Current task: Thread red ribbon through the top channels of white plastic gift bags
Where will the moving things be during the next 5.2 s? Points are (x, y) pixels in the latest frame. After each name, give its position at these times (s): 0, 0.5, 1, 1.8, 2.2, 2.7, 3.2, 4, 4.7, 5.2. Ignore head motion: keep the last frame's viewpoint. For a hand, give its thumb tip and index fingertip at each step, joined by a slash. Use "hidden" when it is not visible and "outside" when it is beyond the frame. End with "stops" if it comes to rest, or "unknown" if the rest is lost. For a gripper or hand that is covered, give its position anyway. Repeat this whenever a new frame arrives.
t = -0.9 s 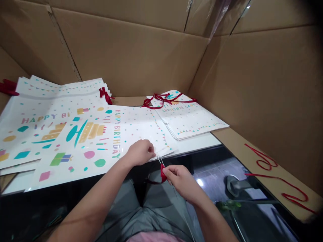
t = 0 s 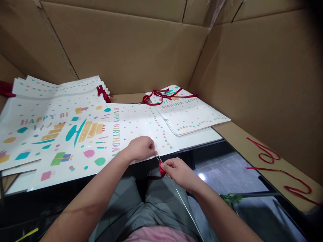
white birthday gift bag: (108, 141) (108, 139) (109, 137) (107, 138) (107, 139) (106, 140) (107, 142) (97, 146) (92, 140) (91, 141)
red satin ribbon: (161, 169) (160, 170) (160, 170) (160, 170) (161, 170) (159, 169) (157, 168) (152, 168) (147, 167) (146, 170)
wire threading tool with loop: (179, 195) (178, 198) (176, 195) (175, 193) (176, 192) (174, 194) (177, 203) (163, 183) (155, 177) (153, 180)
left hand: (155, 153)/(152, 154) (153, 151)/(151, 155) (152, 151)/(152, 154) (153, 151)/(153, 154) (153, 151)/(153, 154) (151, 159)/(154, 156) (151, 166)/(154, 163) (149, 165)/(152, 159) (144, 163)/(145, 153) (140, 166)/(143, 158)
right hand: (160, 165)/(166, 176) (161, 164)/(168, 176) (160, 165)/(165, 177) (160, 165)/(167, 176) (161, 165)/(167, 176) (159, 164)/(163, 176) (157, 162)/(159, 174) (159, 183)/(164, 193) (155, 191)/(157, 201) unknown

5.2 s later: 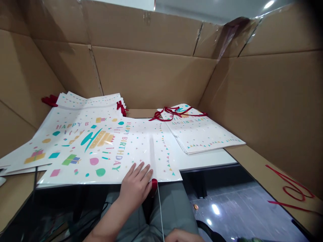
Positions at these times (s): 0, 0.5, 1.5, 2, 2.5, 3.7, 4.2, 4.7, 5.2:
white birthday gift bag: (115, 149) (113, 152) (113, 179) (127, 155) (109, 14) (136, 137) (136, 134) (136, 134) (135, 138)
red satin ribbon: (156, 185) (155, 189) hidden hidden (159, 90) (167, 164) (171, 179) (269, 181) (182, 198)
wire threading tool with loop: (163, 197) (161, 200) (156, 131) (158, 100) outside (169, 169) (171, 198) (305, 183) (198, 202)

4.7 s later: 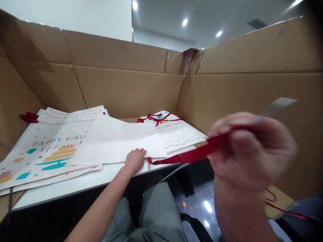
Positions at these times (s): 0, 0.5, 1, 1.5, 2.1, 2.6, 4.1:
white birthday gift bag: (120, 141) (119, 145) (117, 149) (117, 149) (116, 149) (116, 150) (112, 157)
red satin ribbon: (189, 156) (154, 186) (152, 177) (153, 187) (150, 192) (148, 192) (149, 182)
wire threading tool with loop: (202, 153) (166, 185) (160, 181) (165, 191) (166, 201) (166, 201) (160, 200)
left hand: (142, 157)/(147, 154) (147, 162)/(147, 163) (150, 164)/(150, 165) (147, 161)/(149, 166) (147, 164)/(149, 167) (147, 163)/(149, 168) (143, 175)/(146, 170)
right hand: (188, 199)/(181, 179) (164, 155)/(165, 156) (160, 154)/(161, 166) (153, 165)/(157, 177) (151, 172)/(158, 185) (150, 171)/(156, 184) (150, 185)/(154, 194)

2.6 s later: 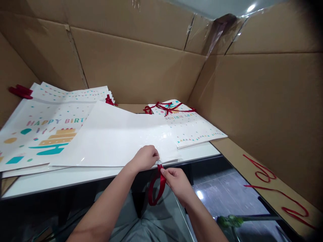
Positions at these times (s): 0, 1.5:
white birthday gift bag: (121, 138) (116, 147)
red satin ribbon: (156, 190) (158, 179)
wire threading tool with loop: (178, 203) (172, 202)
left hand: (156, 157)/(158, 162) (151, 170)/(155, 166)
right hand: (161, 167)/(166, 181) (160, 183)/(163, 193)

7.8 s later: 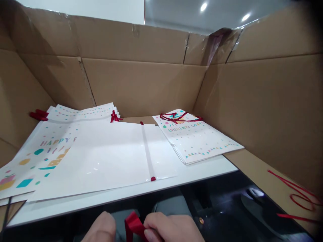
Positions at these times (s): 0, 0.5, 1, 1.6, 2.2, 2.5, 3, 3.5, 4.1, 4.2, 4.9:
wire threading tool with loop: hidden hidden hidden hidden hidden hidden (169, 180) (170, 180) (162, 190) (171, 197) (195, 221)
red satin ribbon: hidden (146, 234) (180, 185) (176, 193) (172, 196) (151, 193) (148, 191) (149, 180) (163, 167) (172, 174) (182, 214)

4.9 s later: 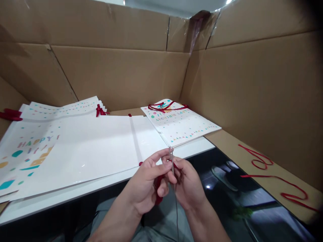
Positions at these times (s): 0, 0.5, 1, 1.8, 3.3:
white birthday gift bag: (96, 148) (96, 148) (96, 148) (99, 157) (97, 161)
wire threading tool with loop: (175, 192) (182, 198) (180, 196) hidden (158, 202)
red satin ribbon: (159, 185) (174, 181) (167, 184) hidden (147, 184)
left hand: (176, 162)/(176, 153) (187, 179)/(184, 187) (144, 181)/(139, 168) (147, 175)/(141, 173) (148, 180)/(145, 176)
right hand: (172, 160)/(175, 172) (177, 165)/(176, 176) (180, 162)/(174, 169) unknown

